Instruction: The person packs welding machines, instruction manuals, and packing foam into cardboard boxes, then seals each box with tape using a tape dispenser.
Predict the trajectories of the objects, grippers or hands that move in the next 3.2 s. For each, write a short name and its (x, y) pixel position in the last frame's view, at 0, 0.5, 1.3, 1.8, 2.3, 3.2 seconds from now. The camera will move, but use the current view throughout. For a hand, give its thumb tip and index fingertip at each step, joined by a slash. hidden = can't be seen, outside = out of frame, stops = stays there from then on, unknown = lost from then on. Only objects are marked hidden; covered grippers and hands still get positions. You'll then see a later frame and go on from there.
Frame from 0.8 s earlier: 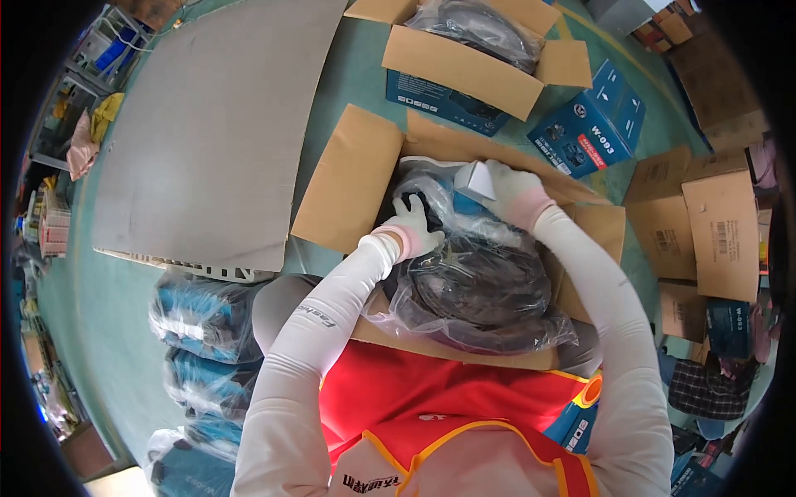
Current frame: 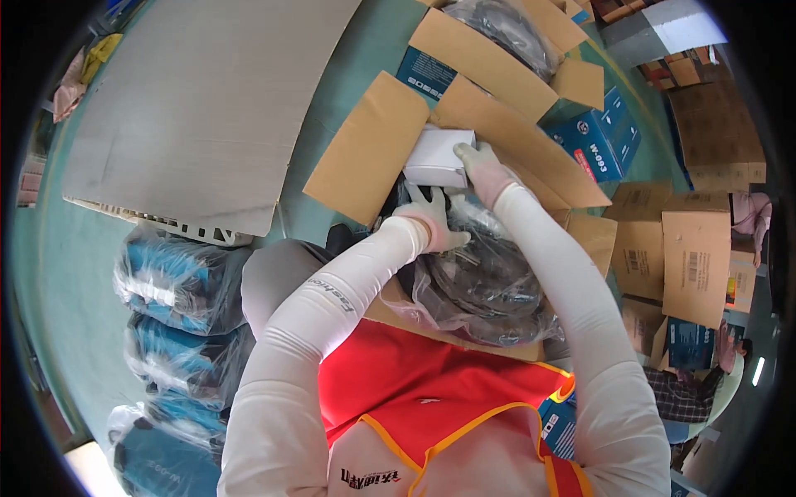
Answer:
small white box: (439, 158) (432, 158) (431, 161) (437, 164) (406, 203) (411, 186)
bagged bundle of black cables: (488, 273) (481, 277) (471, 285) (485, 302) (484, 310) (445, 274)
bagged black welding torch hose: (475, 316) (475, 316) (469, 323) (480, 338) (477, 346) (522, 315)
left hand: (462, 239)/(431, 182) (463, 261)/(440, 202) (467, 267)/(440, 233) (477, 287)/(470, 239) (483, 284)/(463, 257) (410, 207)/(398, 165)
right hand: (453, 143)/(459, 142) (434, 175)/(454, 141) (435, 193)/(460, 136) (439, 186)/(463, 136) (411, 202)/(415, 162) (485, 233)/(485, 217)

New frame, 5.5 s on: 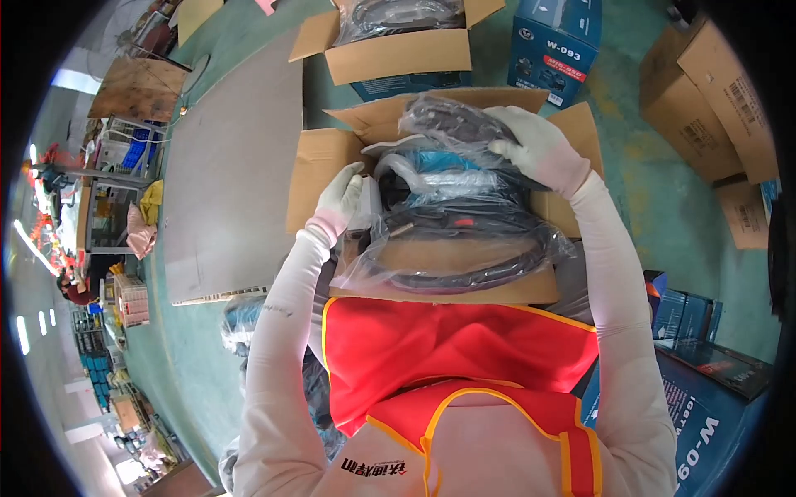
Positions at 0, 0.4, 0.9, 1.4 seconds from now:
bagged bundle of black cables: (466, 130) (486, 130) (499, 110) (557, 94)
bagged black welding torch hose: (458, 248) (449, 252) (444, 196) (386, 108)
left hand: (361, 191)/(364, 171) (412, 286)/(426, 250) (349, 188)/(348, 152) (289, 116)/(282, 100)
right hand: (496, 149)/(488, 114) (511, 137)/(504, 101) (532, 120)/(531, 89) (586, 91)/(600, 68)

